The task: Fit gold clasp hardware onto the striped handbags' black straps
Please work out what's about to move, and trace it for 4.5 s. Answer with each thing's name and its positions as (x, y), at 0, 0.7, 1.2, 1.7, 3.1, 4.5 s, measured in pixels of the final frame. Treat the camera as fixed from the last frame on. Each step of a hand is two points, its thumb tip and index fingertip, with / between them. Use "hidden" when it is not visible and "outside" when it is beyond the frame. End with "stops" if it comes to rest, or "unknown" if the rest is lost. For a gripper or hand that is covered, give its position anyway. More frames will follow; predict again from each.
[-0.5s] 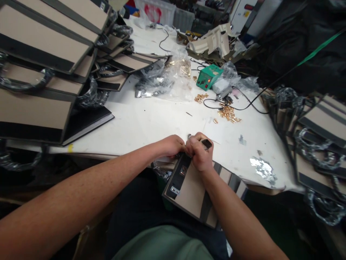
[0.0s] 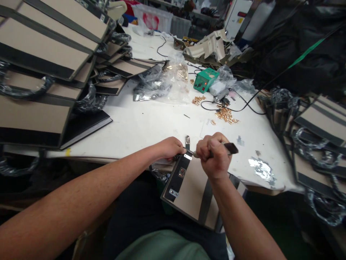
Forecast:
beige and black striped handbag: (197, 192) (207, 201) (231, 235) (240, 231) (201, 208) (170, 163)
tape-wrapped metal hand tool: hidden (231, 174) (256, 195) outside (265, 185) (220, 147)
left hand: (187, 153)/(179, 155) (192, 156)/(180, 157) (212, 176)/(197, 180) (186, 242)/(179, 166) (176, 176)/(177, 155) (153, 135)/(153, 129)

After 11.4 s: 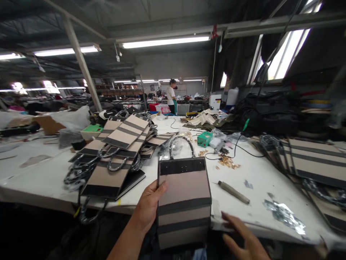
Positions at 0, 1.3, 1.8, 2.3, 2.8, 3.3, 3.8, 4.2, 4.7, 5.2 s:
beige and black striped handbag: (184, 201) (206, 240) (202, 242) (198, 240) (194, 237) (192, 235) (188, 231) (193, 231) (191, 223) (188, 232)
left hand: (168, 183)/(172, 175) (207, 214)/(210, 207) (212, 211)/(211, 198) (205, 208)/(213, 199) (205, 211)/(209, 207) (209, 222)/(209, 207) (206, 220)/(209, 209) stops

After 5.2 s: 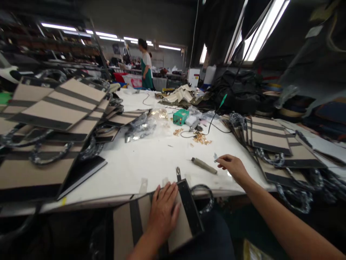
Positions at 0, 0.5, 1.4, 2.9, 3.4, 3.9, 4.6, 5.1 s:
beige and black striped handbag: (157, 220) (154, 227) (154, 228) (155, 227) (154, 227) (154, 228) (158, 227) (158, 226)
tape-wrapped metal hand tool: (204, 165) (204, 165) (204, 165) (204, 165) (204, 165) (204, 165) (204, 165) (203, 182)
narrow silver backing plate: (216, 160) (179, 186) (180, 187) stops
left hand: (175, 205)/(179, 189) (178, 207)/(179, 189) (179, 194)/(182, 189) stops
right hand: (217, 163)/(217, 165) (182, 187)/(180, 187) (185, 190)/(183, 190) (188, 205)/(186, 207) (190, 206)/(190, 207) (194, 199)/(191, 191) (202, 161)/(198, 159) (197, 183)/(194, 180)

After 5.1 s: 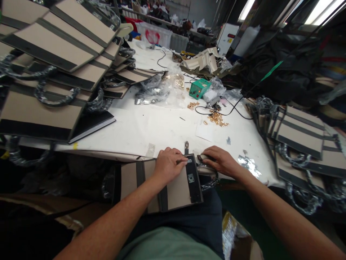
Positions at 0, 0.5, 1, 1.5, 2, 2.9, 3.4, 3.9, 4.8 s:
beige and black striped handbag: (159, 185) (160, 186) (160, 184) (160, 190) (163, 192) (159, 193) (160, 195) (158, 188) (161, 187)
tape-wrapped metal hand tool: (210, 160) (210, 150) (205, 145) (203, 162) (215, 159) (179, 163) (198, 163) (212, 169) (207, 159)
left hand: (186, 162)/(188, 162) (186, 162)/(188, 161) (186, 162)/(188, 161) (184, 161)/(178, 163) (186, 161)/(179, 163) (185, 159)/(179, 160) (185, 161)/(180, 162) (185, 217)/(193, 187) (185, 214)/(194, 183)
right hand: (206, 159)/(202, 156) (213, 137)/(211, 147) (201, 140)/(202, 150) (188, 150)/(191, 159) (205, 143)/(205, 154) (181, 154)/(185, 164) (193, 150)/(195, 160) (191, 150)/(193, 159) (189, 146)/(191, 155)

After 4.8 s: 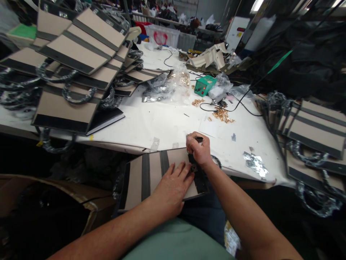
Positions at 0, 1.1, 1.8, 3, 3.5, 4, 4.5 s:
tape-wrapped metal hand tool: (197, 142) (206, 143) (195, 140) (202, 156) (200, 158) (200, 158) (214, 147)
left hand: (185, 203)/(195, 175) (189, 195)/(196, 175) (188, 192)/(195, 171) (187, 194)/(195, 170) (188, 191)/(196, 173) stops
right hand: (188, 138)/(191, 147) (198, 144)/(200, 144) (191, 146)/(190, 143) (198, 161)/(195, 159) (197, 161)/(197, 160) (197, 161)/(196, 160) (203, 148)/(205, 152)

